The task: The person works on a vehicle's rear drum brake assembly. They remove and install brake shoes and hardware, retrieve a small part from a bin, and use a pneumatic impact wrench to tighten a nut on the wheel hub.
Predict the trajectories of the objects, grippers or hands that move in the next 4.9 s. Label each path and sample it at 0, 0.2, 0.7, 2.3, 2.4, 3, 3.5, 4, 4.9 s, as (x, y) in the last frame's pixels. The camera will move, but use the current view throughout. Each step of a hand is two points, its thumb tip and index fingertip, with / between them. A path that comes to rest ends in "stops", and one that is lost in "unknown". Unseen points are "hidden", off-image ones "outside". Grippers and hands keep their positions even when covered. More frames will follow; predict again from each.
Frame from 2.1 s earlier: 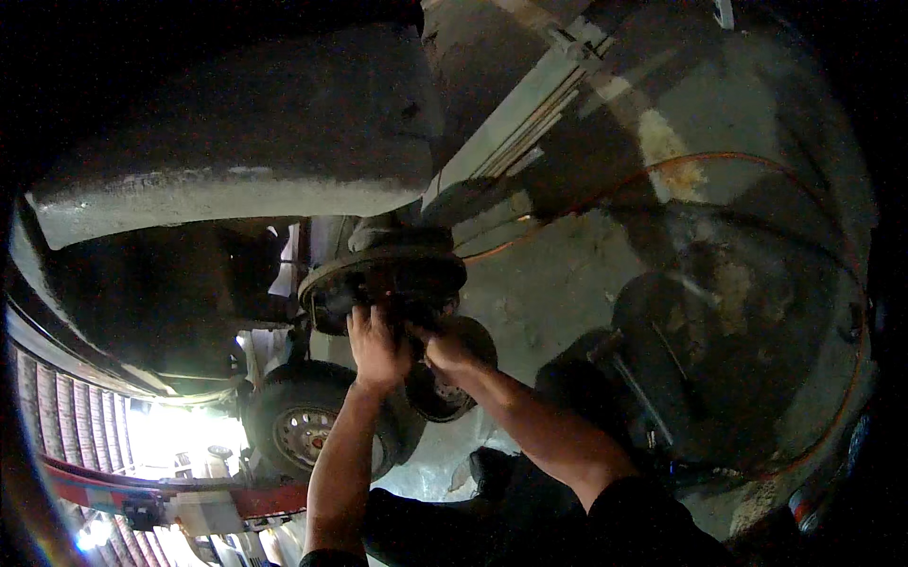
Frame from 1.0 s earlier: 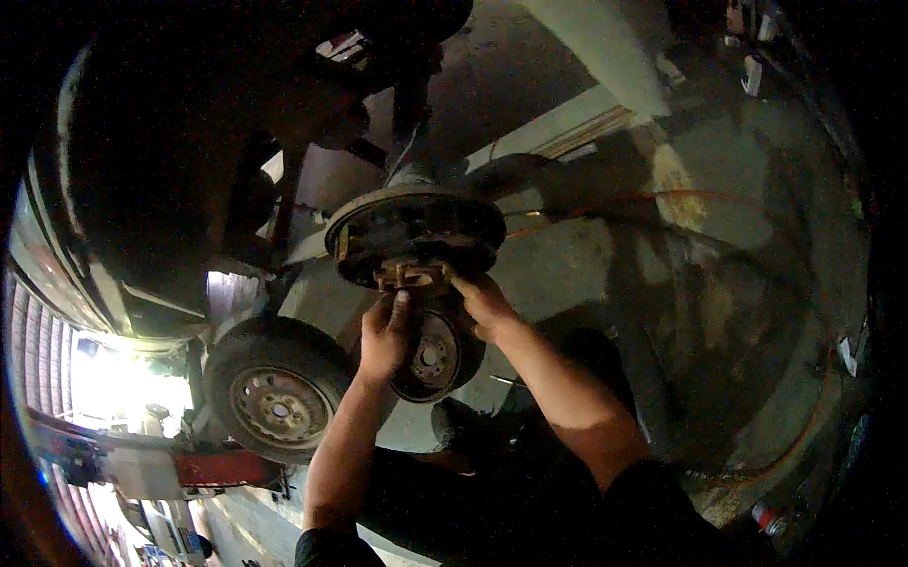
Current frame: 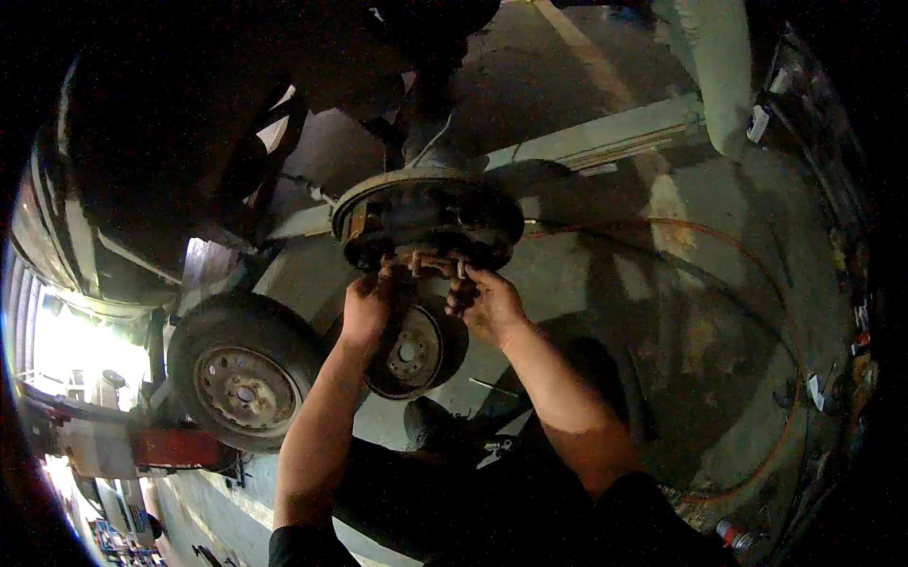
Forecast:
hammer with metal handle: hidden hidden hidden hidden hidden hidden hidden (631, 382) (566, 361)
left hand: (389, 267)/(401, 279) (389, 268)/(398, 283) (390, 272)/(398, 283) (396, 270)/(399, 272) (395, 271)/(399, 273) (394, 285)/(402, 292) (394, 261)/(402, 271) (380, 278)/(384, 284) (528, 406)/(526, 385)
right hand: (474, 265)/(464, 265) (480, 267)/(482, 251) (466, 279)/(465, 241) (474, 264)/(472, 252) (473, 265)/(472, 253) (521, 308)/(522, 292) (620, 401)/(636, 396) (607, 406)/(623, 393) (575, 395)/(579, 366)

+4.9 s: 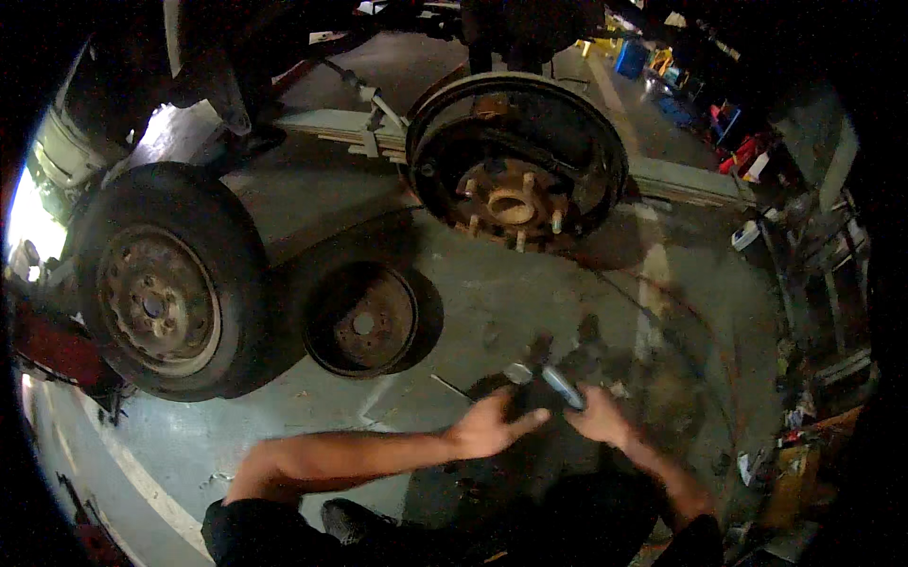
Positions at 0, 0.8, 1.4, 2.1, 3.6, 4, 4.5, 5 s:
hammer with metal handle: (550, 380) (491, 337) (465, 308) (503, 242) (625, 387) (578, 422) (573, 423) (571, 425)
left hand: (536, 413)/(526, 391) (586, 289)/(578, 299) (558, 287)/(557, 292) (586, 256)/(585, 275) (494, 287)/(492, 274) (474, 144)/(461, 151) (482, 154)/(464, 157) unknown
right hand: (564, 415)/(571, 387) (583, 318)/(588, 312) (581, 335)/(584, 321) (593, 310)/(598, 297) (621, 390)/(632, 364) (577, 470)/(591, 465) (565, 467)/(577, 452) (474, 499)/(478, 481)

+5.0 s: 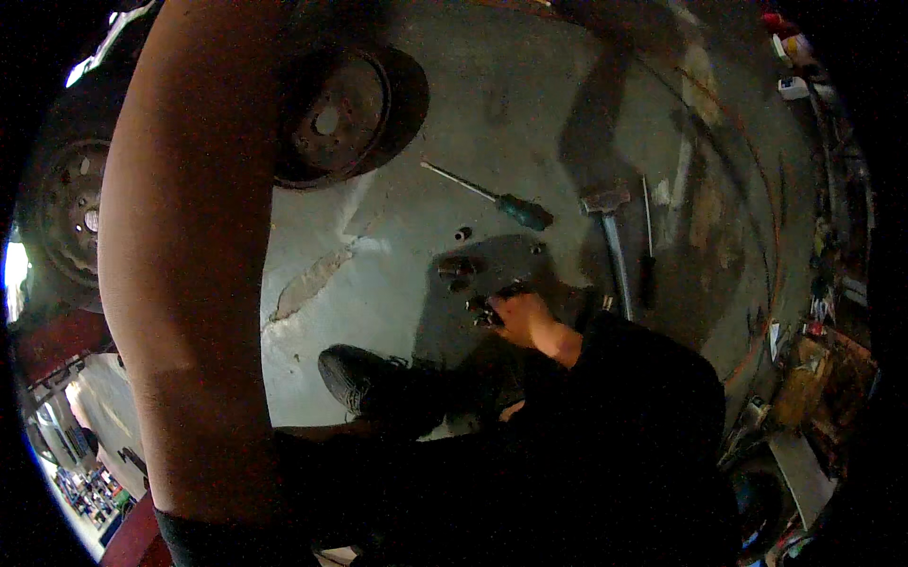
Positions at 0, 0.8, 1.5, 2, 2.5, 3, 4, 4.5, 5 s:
old dark wheel stud: hidden (366, 277) (377, 321) (377, 321) (377, 321) (377, 321) (377, 321) (377, 321) hidden
shiny brass-colored wheel stud: (478, 305) (512, 254) (447, 188) (448, 181) (454, 172) (442, 168) (439, 96) (437, 59) outside
metal lug nut: hidden hidden (472, 185) (467, 180) (476, 174) (462, 179) (515, 201) outside hidden
right hand: (491, 325)/(494, 300) (525, 250)/(527, 249) (463, 174)/(458, 187) (456, 168)/(459, 182) (458, 168)/(461, 182) (452, 176)/(455, 174) (508, 204)/(514, 206) outside unknown

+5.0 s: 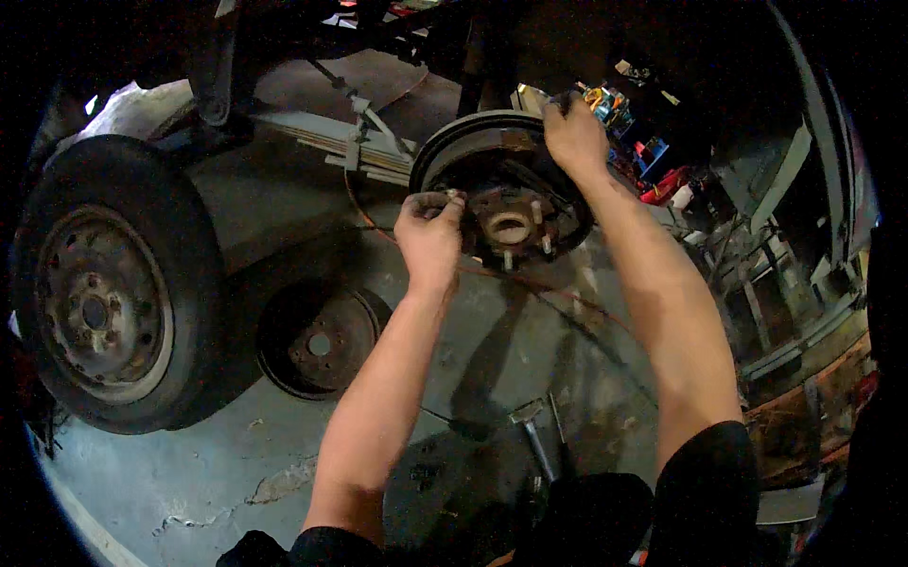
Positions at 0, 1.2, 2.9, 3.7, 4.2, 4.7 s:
shiny brass-colored wheel stud: (453, 196) (478, 179) (487, 180) hidden hidden hidden
left hand: (462, 195)/(449, 194) (475, 184)/(474, 179) (475, 183)/(478, 180) (477, 173)/(466, 174) (471, 173)/(462, 178) (467, 178)/(471, 178)

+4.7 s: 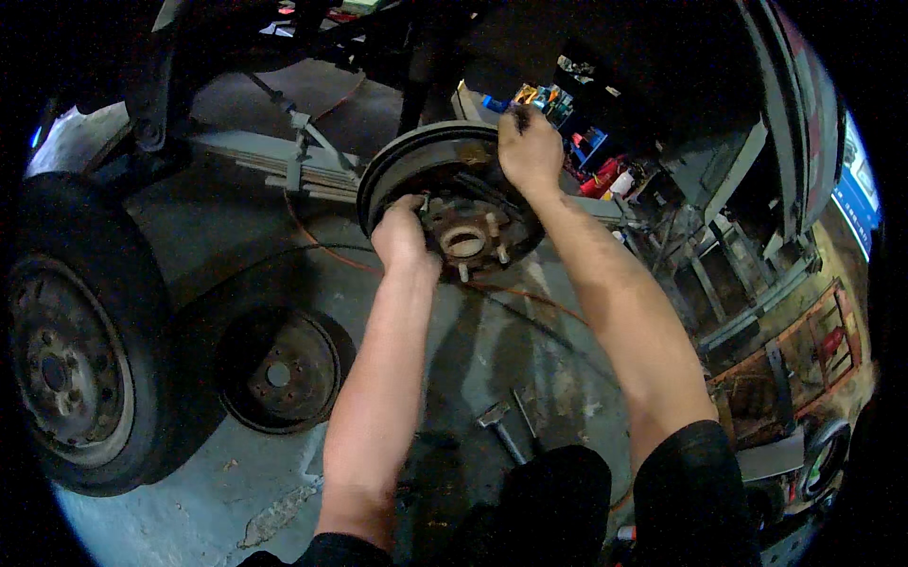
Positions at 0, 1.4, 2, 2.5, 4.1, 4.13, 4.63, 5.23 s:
left hand: (413, 193)/(417, 191) (423, 194)/(422, 196) (423, 188)/(427, 189) (421, 194)/(423, 194) (417, 190)/(426, 193) (418, 190)/(427, 192) (420, 193)/(431, 200) (420, 253)/(424, 261)
right hand: (505, 115)/(518, 114) (506, 114)/(512, 114) (506, 113)/(514, 114) (505, 112)/(513, 114) (502, 112)/(516, 113) (502, 111)/(516, 111) (513, 110)/(524, 107) (518, 216)/(516, 238)

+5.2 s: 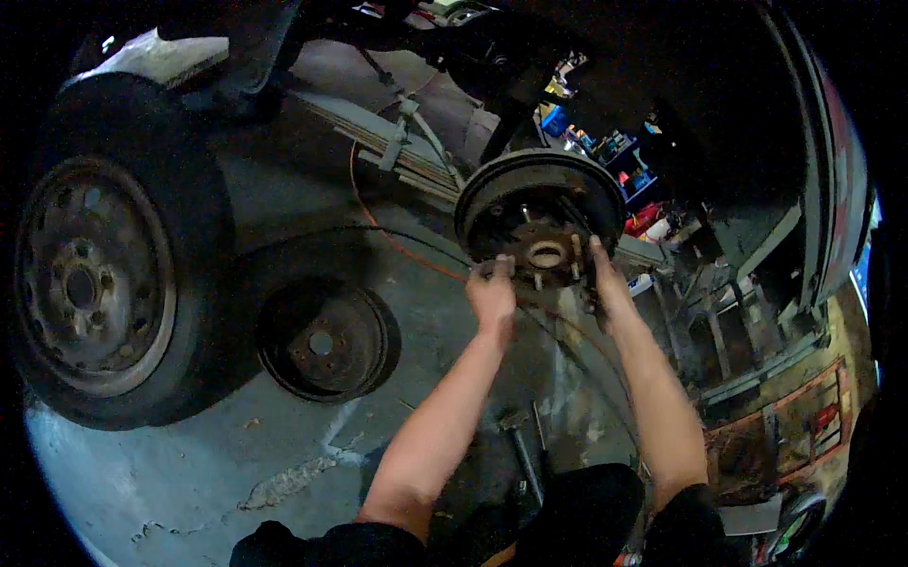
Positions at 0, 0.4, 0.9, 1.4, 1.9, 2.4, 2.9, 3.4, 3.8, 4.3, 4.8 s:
metal lug nut: hidden hidden hidden hidden hidden hidden hidden (523, 259) (519, 233) stops
left hand: (494, 250)/(493, 259) (513, 250)/(507, 271) (522, 263)/(515, 277) (504, 204)/(507, 211) (511, 198)/(499, 208) (519, 204)/(519, 207) (501, 212)/(502, 209) (505, 210)/(513, 209) (500, 207)/(512, 207) (508, 215)/(517, 211) (512, 217)/(522, 213)
right hand: (592, 236)/(581, 255) (587, 228)/(561, 256) (585, 225)/(575, 255) (578, 239)/(569, 263) (573, 246)/(563, 262) (574, 250)/(559, 266) (572, 249)/(557, 258) (529, 259)/(532, 259) (514, 229)/(519, 230) (516, 234)/(518, 239) (521, 233)/(518, 232)

